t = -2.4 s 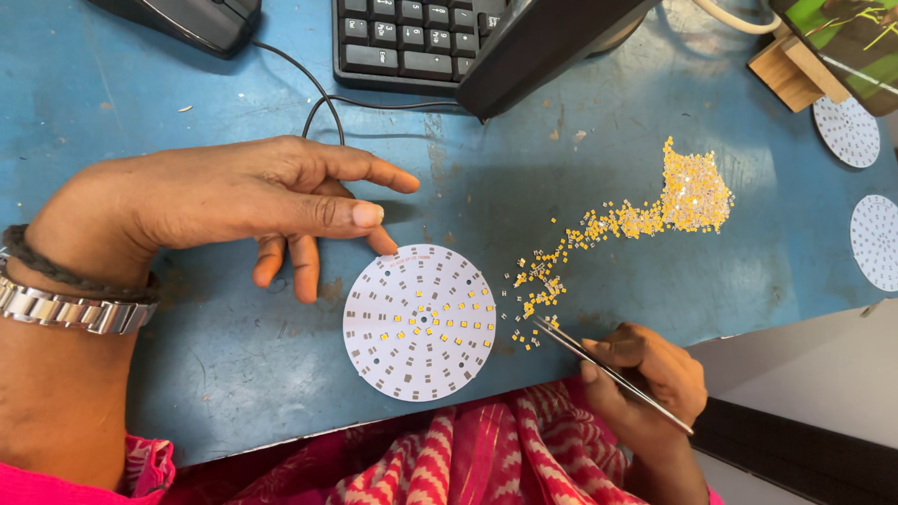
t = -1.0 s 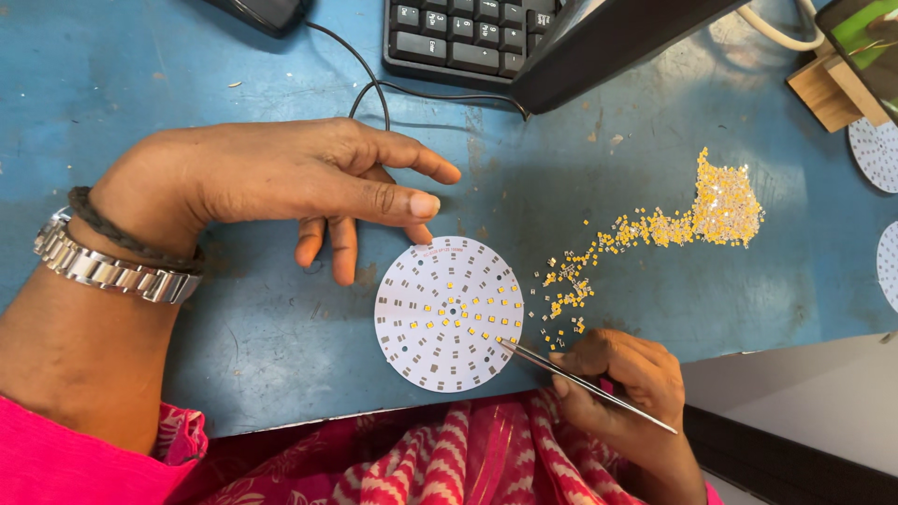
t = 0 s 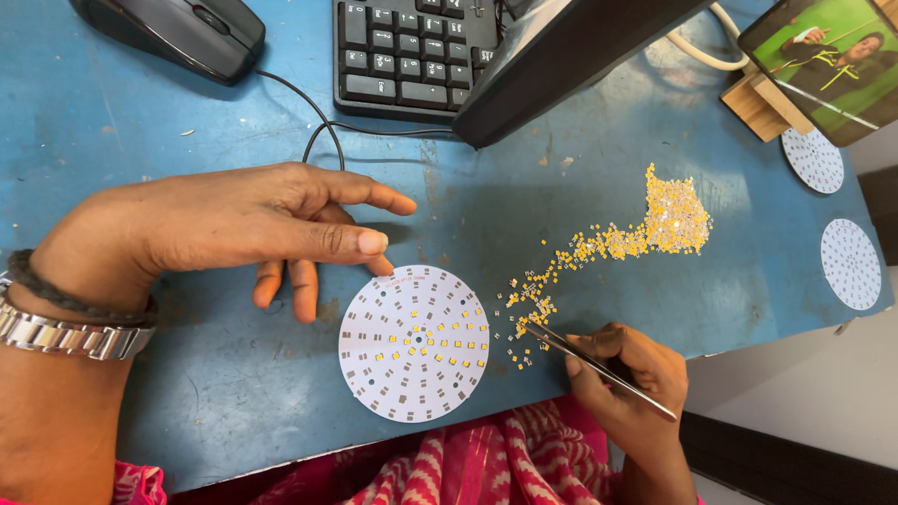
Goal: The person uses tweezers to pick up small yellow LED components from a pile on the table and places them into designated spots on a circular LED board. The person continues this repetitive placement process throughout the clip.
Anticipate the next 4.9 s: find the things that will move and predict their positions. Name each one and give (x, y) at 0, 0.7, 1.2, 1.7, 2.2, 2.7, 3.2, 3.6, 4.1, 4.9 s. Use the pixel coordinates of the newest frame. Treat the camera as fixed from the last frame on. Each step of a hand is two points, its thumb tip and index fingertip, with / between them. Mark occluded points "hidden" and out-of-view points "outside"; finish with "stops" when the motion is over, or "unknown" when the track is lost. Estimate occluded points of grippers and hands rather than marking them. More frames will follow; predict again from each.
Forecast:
metal tweezers: (602, 370) (604, 370) (608, 368) (558, 423) (558, 423) (603, 409) (599, 408) (568, 423) (611, 409) (613, 419)
small yellow LED chip: hidden hidden (535, 321) (467, 374) stops
small yellow LED chip: hidden hidden hidden hidden hidden hidden (518, 354) (480, 376) stops
left hand: (383, 247)/(416, 204) (377, 246)/(408, 202) (385, 248)/(412, 203) (402, 244)/(423, 201) (401, 241)/(422, 197) (381, 243)/(412, 198) (385, 243)/(411, 199) (393, 245)/(417, 198) (383, 241)/(413, 198) (391, 242)/(415, 195)
right hand: (569, 352)/(595, 359) (573, 351)/(598, 359) (576, 347)/(599, 354) (528, 404)/(550, 406) (524, 402)/(554, 406) (569, 393)/(592, 386) (566, 389)/(585, 384) (536, 409)/(556, 405) (575, 393)/(595, 387) (579, 401)/(603, 400)

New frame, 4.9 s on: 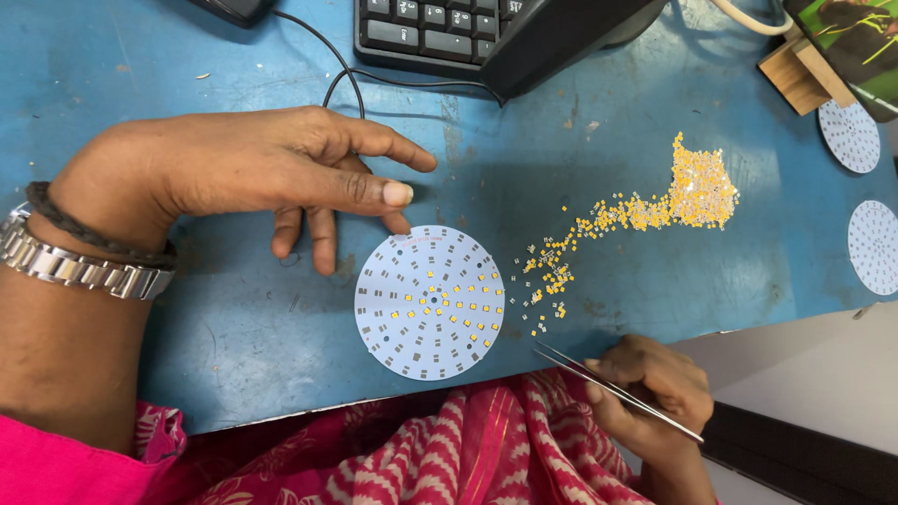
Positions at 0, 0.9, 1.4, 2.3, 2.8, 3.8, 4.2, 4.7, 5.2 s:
metal tweezers: (619, 393) (557, 423) (554, 428) (571, 329) (636, 364) (540, 406) (539, 405) (562, 385) (570, 388)
round white LED board: (429, 302) (429, 302) (429, 302) (393, 258) (390, 271) (395, 299) stops
small yellow LED chip: (535, 332) (483, 357) (482, 357) (477, 258) (477, 258) (477, 258) (468, 333) (470, 335) (478, 340)
left hand: (406, 203)/(431, 159) (412, 202)/(437, 159) (406, 202)/(437, 158) (383, 142)/(416, 105) (385, 140)/(414, 108) (375, 166)/(423, 141) (375, 167)/(423, 141) (387, 171)/(428, 142) (384, 172)/(426, 140)
right hand: (586, 374)/(610, 374) (529, 406)/(547, 404) (531, 407)/(548, 406) (586, 332)/(586, 347) (638, 369)/(618, 364) (519, 385)/(533, 378) (515, 383)/(529, 379) (528, 372)/(548, 369) (539, 372)/(559, 370)

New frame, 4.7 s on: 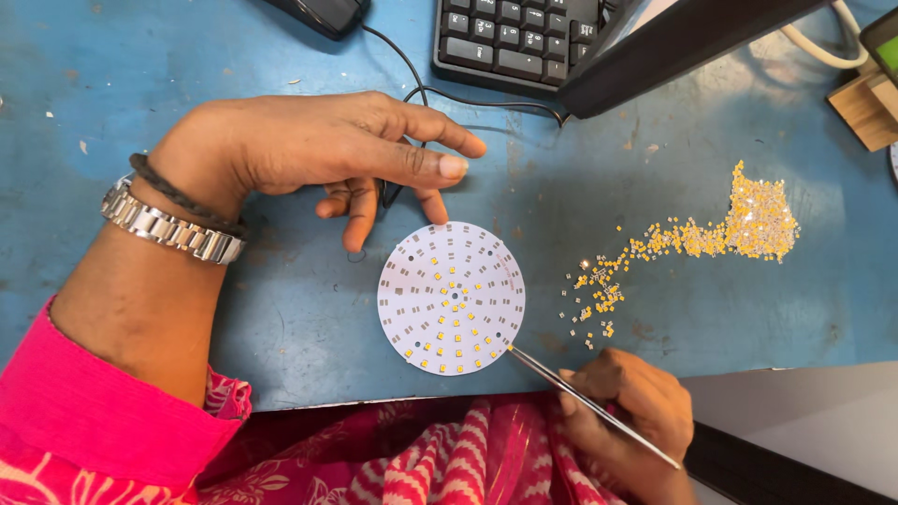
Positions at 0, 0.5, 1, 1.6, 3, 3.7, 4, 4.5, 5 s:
metal tweezers: (595, 407) (602, 410) (658, 360) (614, 405) (654, 405) (614, 389) (607, 391) (586, 417) (599, 416)
small yellow LED chip: hidden hidden hidden hidden (575, 341) (519, 341) (516, 341) (512, 340) hidden
left hand: (448, 179)/(482, 154) (444, 180)/(479, 152) (447, 186)/(461, 158) (485, 178)/(507, 156) (447, 195)/(476, 161) (457, 189)/(488, 158) (460, 188)/(490, 158) (459, 188)/(489, 159) (450, 190)/(483, 162)
right hand: (560, 390)/(581, 389) (571, 391)/(593, 392) (685, 365)/(665, 374) (589, 379)/(603, 389) (622, 386)/(649, 388) (575, 382)/(607, 385) (571, 381)/(600, 379) (555, 398)/(587, 404) (572, 399)/(595, 398)

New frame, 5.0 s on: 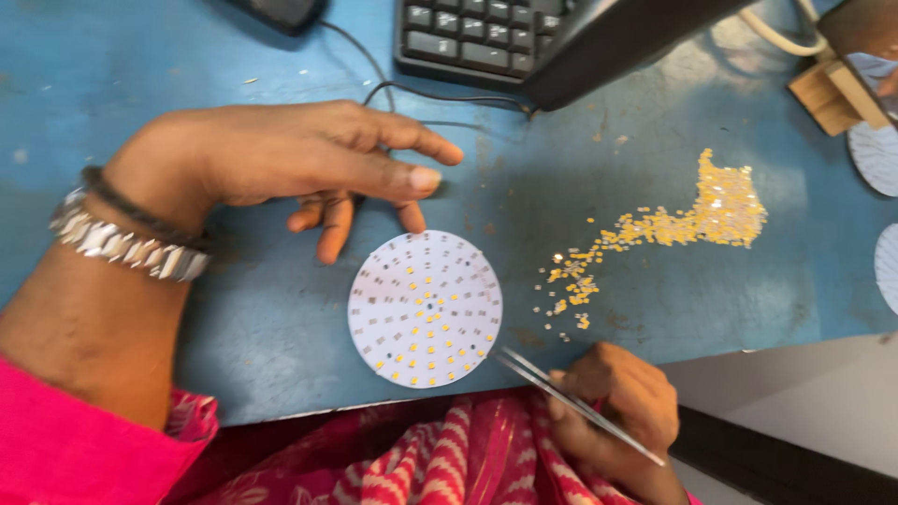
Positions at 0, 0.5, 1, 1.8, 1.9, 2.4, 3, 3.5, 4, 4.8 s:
metal tweezers: (581, 405) (653, 391) (645, 387) (584, 397) (582, 389) (589, 390) (599, 396) (583, 395) (590, 400) (592, 399)
small yellow LED chip: hidden hidden (570, 329) (498, 349) (493, 348) (496, 350) stops
left hand: (420, 187)/(456, 158) (410, 203)/(450, 170) (404, 198)/(438, 167) (413, 182)/(457, 159) (417, 182)/(460, 158) (417, 187)/(462, 159) (416, 187)/(461, 158) (411, 186)/(456, 157) (418, 188)/(462, 158) (421, 191)/(464, 158)
right hand: (554, 390)/(576, 388) (623, 369)/(644, 371) (612, 368)/(634, 368) (558, 386)/(578, 383) (550, 378)/(575, 381) (553, 378)/(579, 380) (564, 384)/(585, 382) (551, 390)/(577, 384) stops

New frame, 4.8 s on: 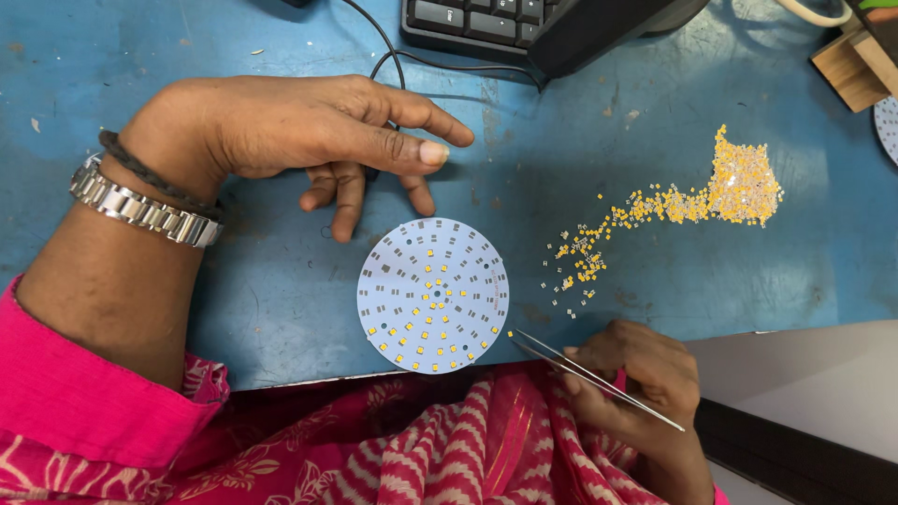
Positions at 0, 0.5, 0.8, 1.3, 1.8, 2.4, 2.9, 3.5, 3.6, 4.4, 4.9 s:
metal tweezers: (599, 382) (569, 387) (561, 396) (647, 359) (645, 364) (653, 368) (653, 367) (592, 391) (550, 396) (588, 398) (616, 336)
small yellow LED chip: (511, 334) (483, 333) (480, 334) hidden hidden hidden hidden hidden hidden hidden hidden
small yellow LED chip: hidden hidden hidden hidden hidden hidden (571, 312) (509, 333) (471, 332) hidden hidden
left hand: (428, 167)/(472, 138) (432, 162)/(470, 138) (431, 163)/(469, 139) (419, 170)/(459, 142) (428, 172)/(457, 141) (426, 171)/(466, 141) (426, 171)/(467, 139) (431, 165)/(475, 140) (439, 161)/(476, 138) (430, 159)/(470, 136) (438, 164)/(445, 143)
right hand: (562, 370)/(585, 367) (538, 371)/(560, 370) (530, 374)/(551, 372) (615, 336)/(632, 340) (618, 343)/(638, 349) (622, 348)/(644, 350) (623, 349)/(643, 348) (566, 373)/(580, 371) (524, 378)/(541, 376) (562, 384)/(568, 378) (640, 349)/(634, 359)

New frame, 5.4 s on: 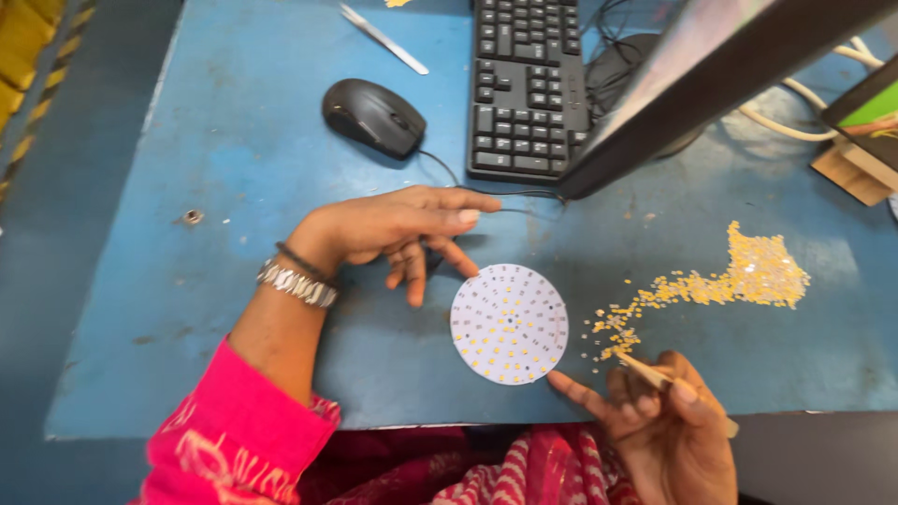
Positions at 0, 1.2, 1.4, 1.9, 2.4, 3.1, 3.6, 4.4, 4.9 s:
metal tweezers: (665, 383) (699, 424) (700, 429) (708, 441) (602, 411) (664, 418) (693, 427) (679, 429) (614, 381)
left hand: (470, 218)/(492, 206) (424, 228)/(465, 231) (424, 249)/(469, 243) (480, 264)/(509, 249) (512, 266)/(530, 250) (504, 269)/(526, 248) (481, 273)/(512, 256) (490, 276)/(519, 249) (507, 271)/(526, 247)
right hand: (681, 388)/(674, 405) (666, 406)/(689, 411) (668, 413)/(697, 416) (667, 409)/(685, 412) (567, 393)/(581, 385) (621, 390)/(629, 383) (654, 403)/(677, 406) (638, 403)/(658, 403) (579, 388)/(588, 372)

